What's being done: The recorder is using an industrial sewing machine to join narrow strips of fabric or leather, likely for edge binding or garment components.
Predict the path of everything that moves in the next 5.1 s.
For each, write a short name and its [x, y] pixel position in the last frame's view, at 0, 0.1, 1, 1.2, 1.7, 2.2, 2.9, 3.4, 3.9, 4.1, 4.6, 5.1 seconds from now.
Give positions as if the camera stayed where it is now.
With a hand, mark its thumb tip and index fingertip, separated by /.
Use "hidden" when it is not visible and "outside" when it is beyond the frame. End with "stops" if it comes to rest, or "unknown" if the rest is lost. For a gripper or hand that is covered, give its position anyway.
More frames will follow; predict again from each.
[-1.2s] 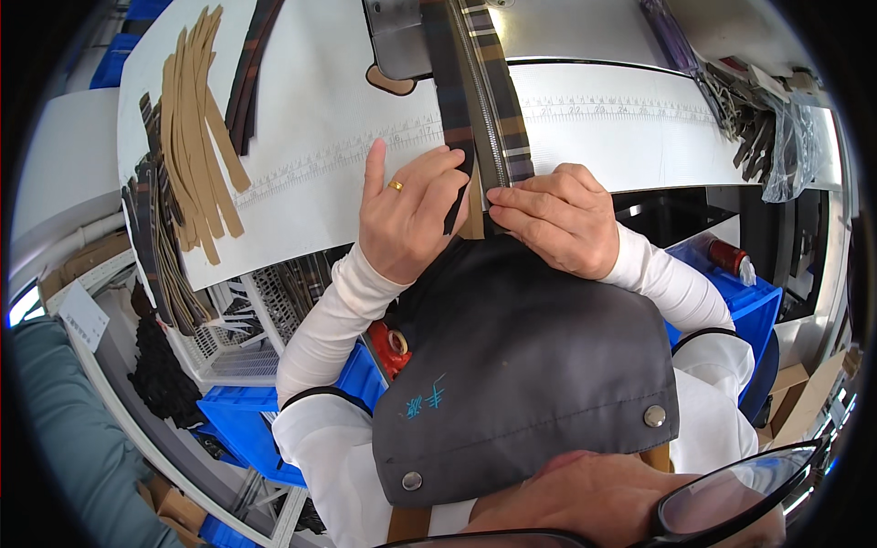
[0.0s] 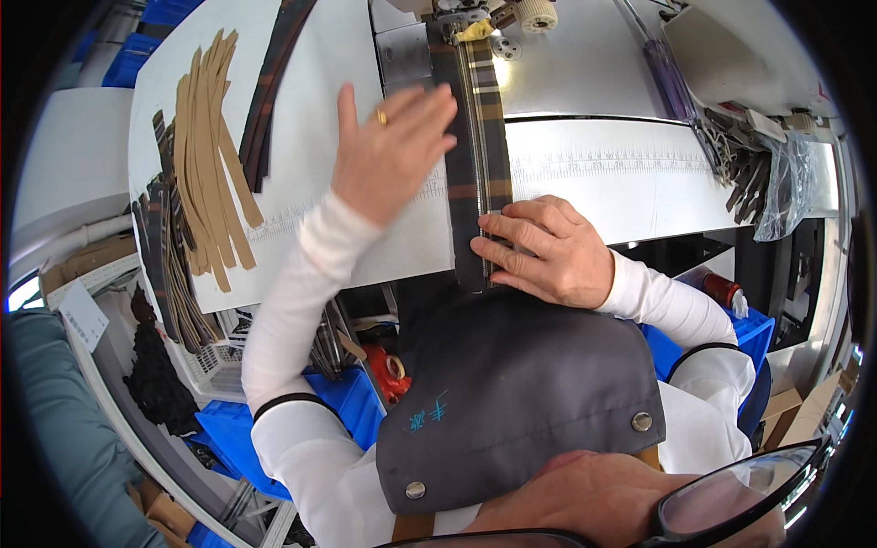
plaid fabric strip with zipper: [476, 158] [476, 159] [482, 151] [482, 150] [483, 147] [482, 139] [483, 133] [484, 120] [481, 107] [480, 103] [478, 91] [475, 81]
left hand: [441, 138]/[451, 108] [440, 99]/[441, 65] [445, 107]/[448, 71] [450, 106]/[447, 68] [446, 109]/[447, 70] [454, 118]/[446, 74] unknown
right hand: [504, 276]/[484, 242] [506, 279]/[485, 245] [516, 271]/[492, 242] [516, 271]/[496, 239] [517, 261]/[496, 231] [513, 267]/[493, 236] [519, 256]/[500, 230] [522, 235]/[499, 207] [521, 207]/[495, 180] [519, 196]/[492, 174] [517, 170]/[489, 142] [511, 143]/[480, 118]

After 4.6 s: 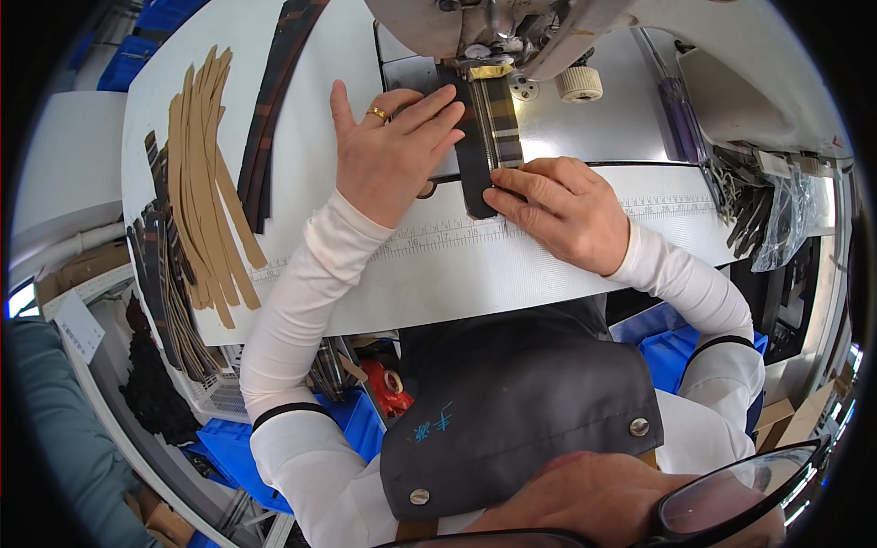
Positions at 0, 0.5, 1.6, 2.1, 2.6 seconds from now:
plaid fabric strip with zipper: [488, 133] [484, 121] [474, 97] stops
left hand: [456, 141]/[452, 106] [452, 136]/[454, 104] [449, 125]/[451, 89] stops
right hand: [525, 217]/[499, 190] [520, 188]/[490, 164] [508, 137]/[482, 115] [510, 137]/[487, 113] [513, 131]/[486, 106]

